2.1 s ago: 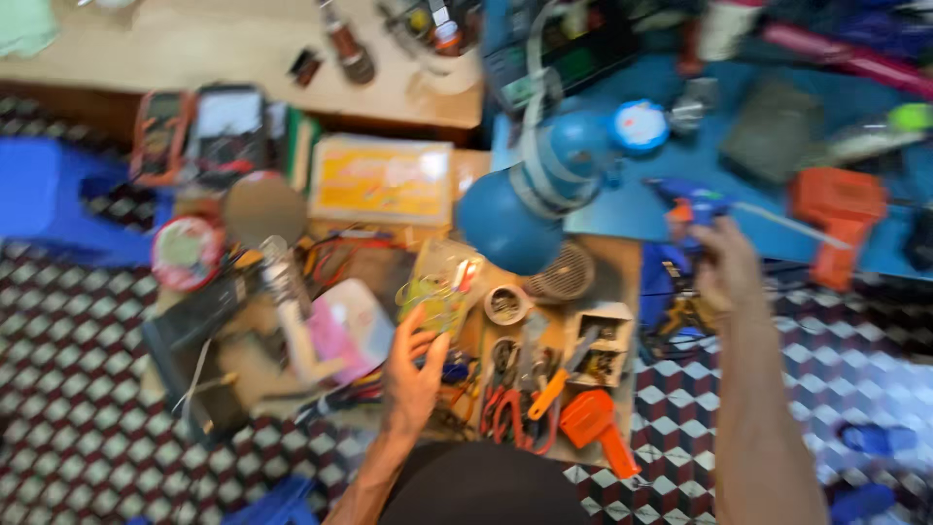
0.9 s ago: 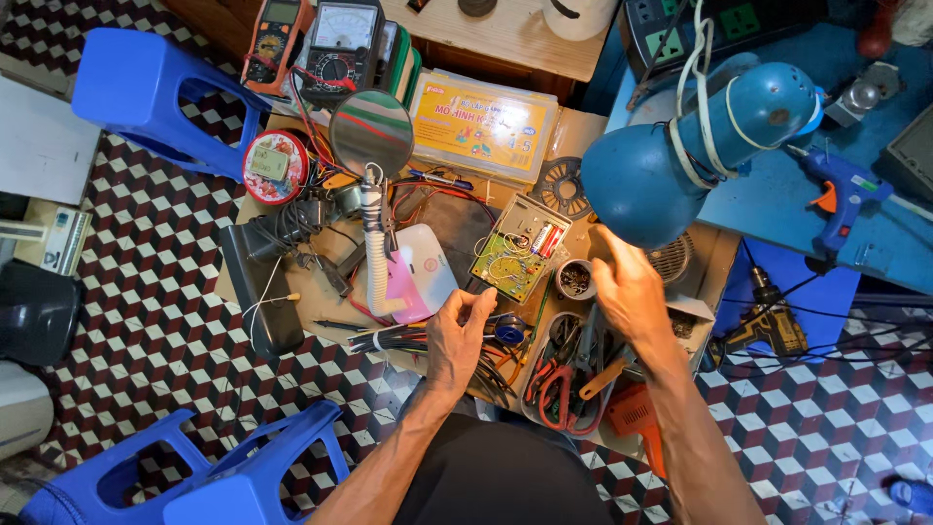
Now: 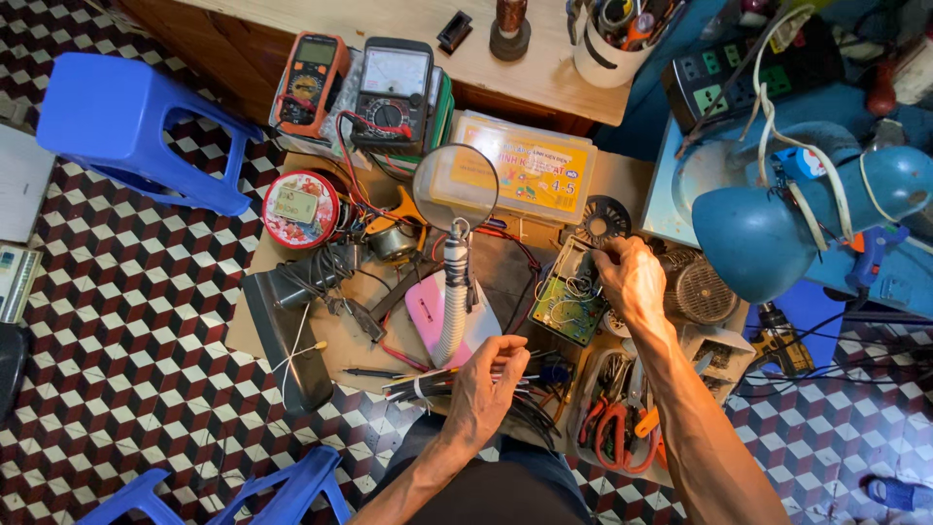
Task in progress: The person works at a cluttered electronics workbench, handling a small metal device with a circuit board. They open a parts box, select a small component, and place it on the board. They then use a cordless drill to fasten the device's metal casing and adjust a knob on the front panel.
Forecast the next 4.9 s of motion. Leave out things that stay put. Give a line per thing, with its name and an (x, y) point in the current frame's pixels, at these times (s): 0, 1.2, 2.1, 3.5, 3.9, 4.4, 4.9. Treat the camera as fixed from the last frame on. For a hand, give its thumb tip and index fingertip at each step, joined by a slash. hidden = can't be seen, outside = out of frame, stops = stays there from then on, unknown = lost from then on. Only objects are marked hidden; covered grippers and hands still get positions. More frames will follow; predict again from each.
pink and white gooseneck magnifier lamp: (453, 314) (458, 324) outside (412, 19) (393, 19) stops
yellow plastic box with orange label: (518, 171) (518, 171) (518, 171) (527, 198) stops
left hand: (525, 353)/(521, 340) (455, 270)/(444, 275) outside outside (463, 218)/(449, 211) (469, 217)/(461, 224) (468, 219)/(457, 228)
right hand: (596, 248)/(604, 248) (574, 362)/(564, 356) (459, 379)/(468, 332) (533, 251)/(530, 257) (533, 237)/(532, 249) stops

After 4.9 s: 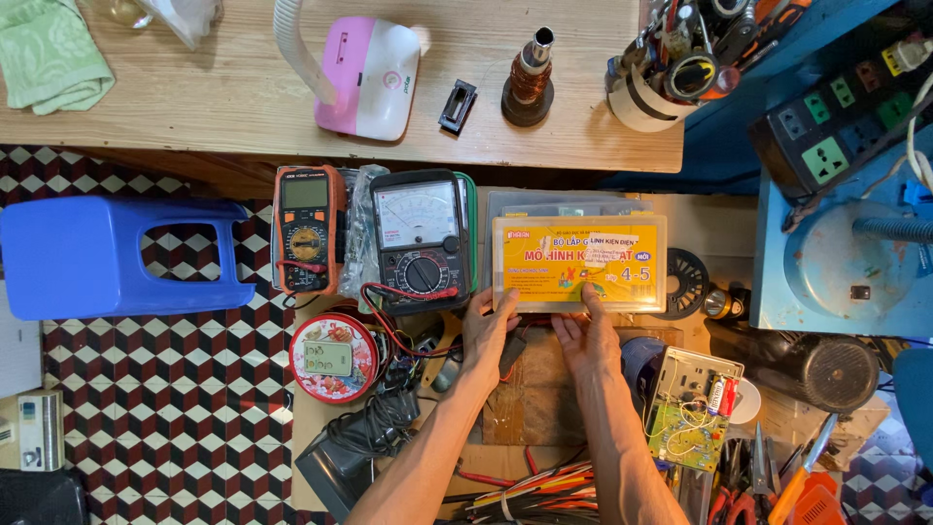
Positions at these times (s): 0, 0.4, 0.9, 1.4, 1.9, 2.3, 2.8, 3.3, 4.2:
yellow plastic box with orange label: (579, 264) (580, 265) (581, 268) (580, 274) (641, 263) (689, 230) (633, 230) (571, 250) (571, 243)
clear parts box with yellow label: (561, 204) (561, 204) (561, 204) (561, 204) (522, 249) (550, 261) (542, 376) (494, 464) (477, 493)
left hand: (514, 293)/(498, 293) (513, 296)/(498, 294) (513, 299)/(499, 295) (500, 310)/(499, 308) (521, 286)/(496, 289) (524, 293)/(523, 290) (486, 410)/(482, 399) (429, 507)/(418, 484) (404, 500)/(418, 467)
right hand: (587, 289)/(582, 292) (589, 291)/(585, 290) (590, 297)/(586, 297) (590, 302)/(581, 307) (664, 303)/(645, 298) (714, 284)/(686, 275) (644, 258)/(634, 257) (573, 266)/(570, 262) (574, 252)/(572, 250)

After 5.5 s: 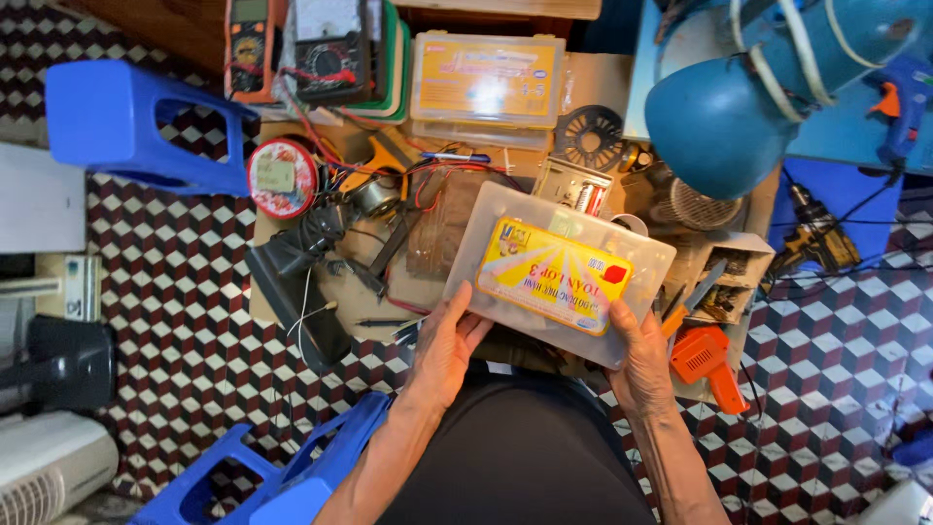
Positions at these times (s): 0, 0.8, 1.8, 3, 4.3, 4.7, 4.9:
clear parts box with yellow label: (558, 274) (386, 233) (382, 259) (397, 264) (363, 290) (387, 303) (390, 276)
left hand: (461, 295)/(474, 284) (326, 232)/(362, 220) (336, 252)/(353, 233) (350, 231)/(353, 181) (356, 230)/(356, 203) (391, 241)/(395, 230) (398, 206)/(398, 184)
right hand: (616, 306)/(605, 281) (429, 305)/(445, 272) (438, 284)/(441, 245) (454, 270)/(467, 237) (435, 279)/(441, 276) (448, 292)/(460, 300) (459, 263)/(470, 273)

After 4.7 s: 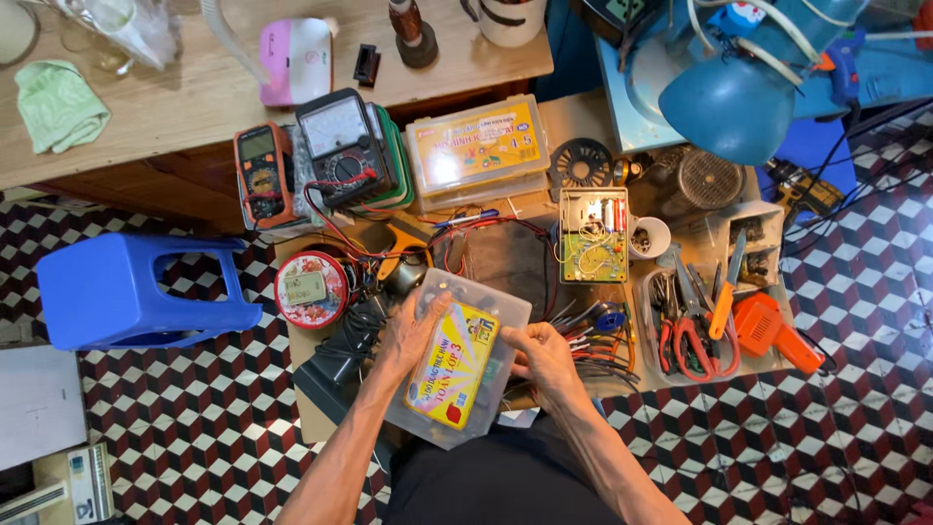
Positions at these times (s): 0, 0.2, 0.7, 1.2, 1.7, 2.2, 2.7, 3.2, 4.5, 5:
clear parts box with yellow label: (456, 359) (459, 329) (497, 131) (480, 147) (480, 150) (479, 152) (468, 127) (474, 143) stops
white paper packet: hidden hidden hidden hidden hidden hidden (482, 92) (482, 92) (451, 147) (517, 157)
left hand: (445, 297)/(437, 290) (448, 259)/(432, 245) (423, 208)/(419, 205) (422, 162)/(437, 175) (426, 172)/(426, 192) (428, 180)/(424, 195) (416, 60)/(398, 34) (465, 99)/(455, 73) (458, 168)/(470, 176) (465, 194)/(476, 193)
right hand: (509, 330)/(520, 336) (514, 296)/(525, 304) (549, 140)/(558, 156) (517, 153)/(515, 166) (518, 165)/(517, 179) (524, 171)/(527, 185) (493, 100)/(525, 72) (473, 194)/(482, 174) (470, 192)/(478, 162) (496, 179)/(486, 171)

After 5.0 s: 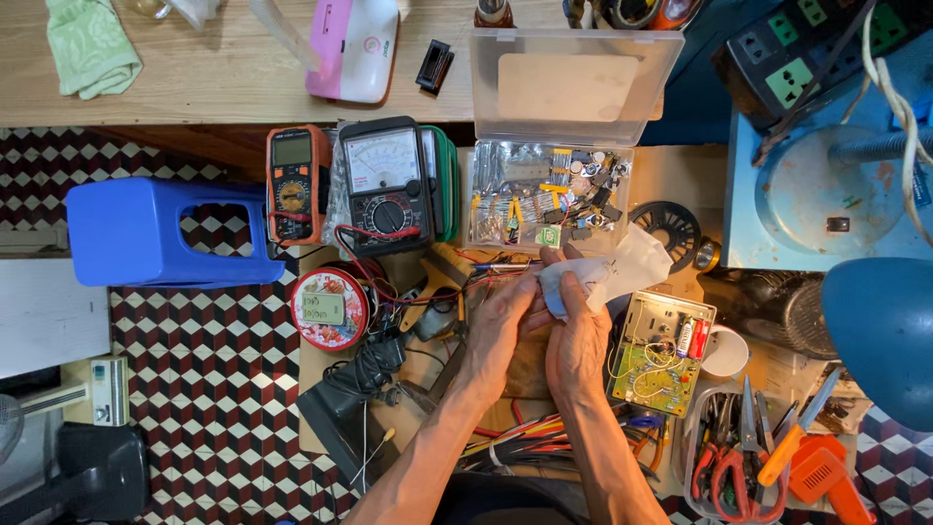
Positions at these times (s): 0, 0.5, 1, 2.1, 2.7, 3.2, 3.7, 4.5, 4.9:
white paper packet: (606, 274) (595, 292) (513, 323) (521, 297) (535, 285) (568, 252) (599, 184) (613, 185) (613, 185)
small clear component bag: hidden hidden hidden hidden hidden hidden (486, 223) (500, 257) (543, 328)
left hand: (528, 284)/(540, 272) (530, 298)/(530, 284) (490, 326)/(507, 320) (501, 300)/(503, 291) (510, 298)/(512, 274) (506, 274)/(499, 255) (494, 230)/(470, 201) (497, 272)/(487, 264) (534, 362)/(531, 345)
right hand: (571, 278)/(559, 253) (576, 294)/(578, 274) (523, 337)/(519, 313) (520, 311)/(519, 304) (540, 302)/(534, 295) (567, 261)/(568, 254) (587, 224)/(613, 200) (542, 298)/(529, 292) (566, 326)/(556, 313)

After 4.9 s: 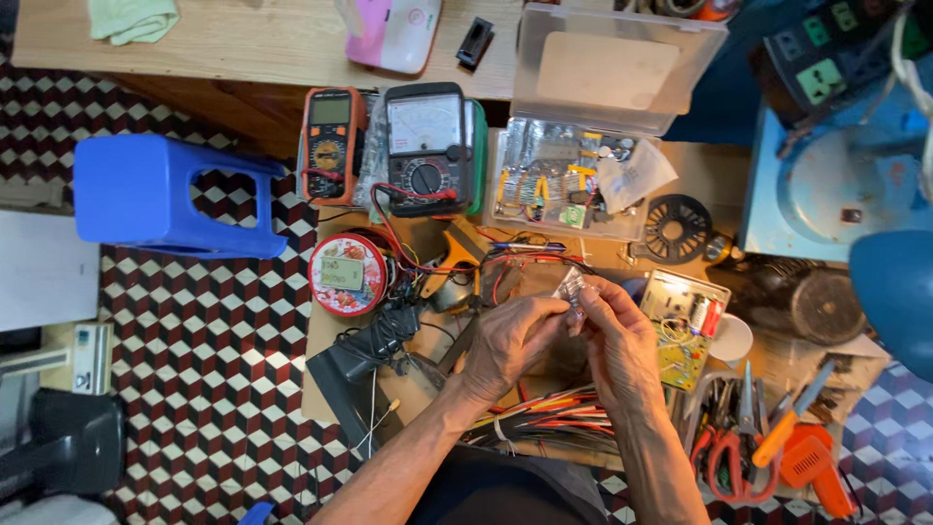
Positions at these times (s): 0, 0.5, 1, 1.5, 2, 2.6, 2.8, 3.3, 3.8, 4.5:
small clear component bag: (571, 293) (734, 344) (796, 323) (792, 325) (777, 341) (783, 344) (777, 338) (782, 341) (800, 344) (782, 335)
left hand: (562, 323)/(563, 306) (710, 338)/(718, 316) (776, 316)/(779, 302) (758, 328)/(757, 311) (750, 341)/(746, 323) (800, 375)/(788, 330) (785, 364)/(765, 319) (759, 343)/(755, 311) (772, 351)/(751, 315) (755, 337)/(750, 315)
right hand: (592, 295)/(581, 283) (766, 363)/(758, 335) (826, 332)/(815, 319) (815, 340)/(802, 319) (801, 352)/(794, 332) (805, 354)/(792, 336) (805, 354)/(793, 334) (835, 353)/(811, 337) (813, 364)/(829, 354) (829, 363)/(799, 348)

